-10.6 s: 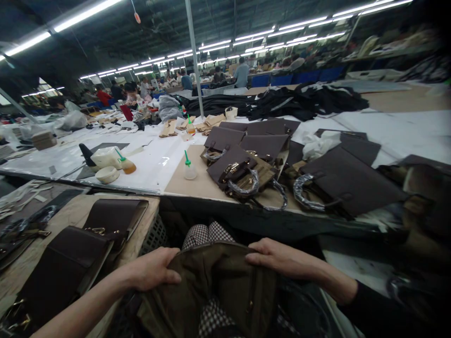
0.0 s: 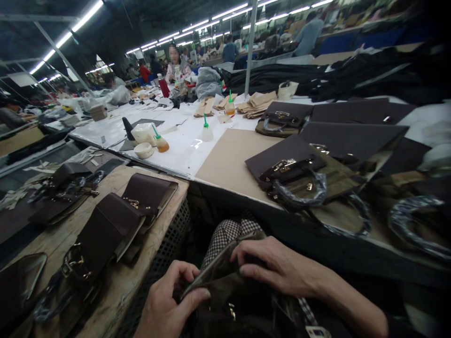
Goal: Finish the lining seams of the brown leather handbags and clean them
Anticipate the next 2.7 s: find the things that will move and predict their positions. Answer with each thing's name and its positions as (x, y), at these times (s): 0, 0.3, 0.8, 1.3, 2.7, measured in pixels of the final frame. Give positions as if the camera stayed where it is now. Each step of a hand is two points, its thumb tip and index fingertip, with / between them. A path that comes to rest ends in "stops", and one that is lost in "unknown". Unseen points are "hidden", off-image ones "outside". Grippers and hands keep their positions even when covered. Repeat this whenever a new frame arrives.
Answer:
brown handbag with olive lining: (236, 299) (234, 303) (229, 294) (229, 286) (218, 293)
left hand: (203, 287)/(194, 287) (204, 287)/(195, 286) (203, 278)/(201, 267) (201, 275)/(200, 271) (195, 274)/(187, 279)
right hand: (242, 270)/(242, 269) (236, 271)/(231, 267) (230, 254)/(229, 256) (238, 258)/(241, 258) (224, 243)/(227, 246)

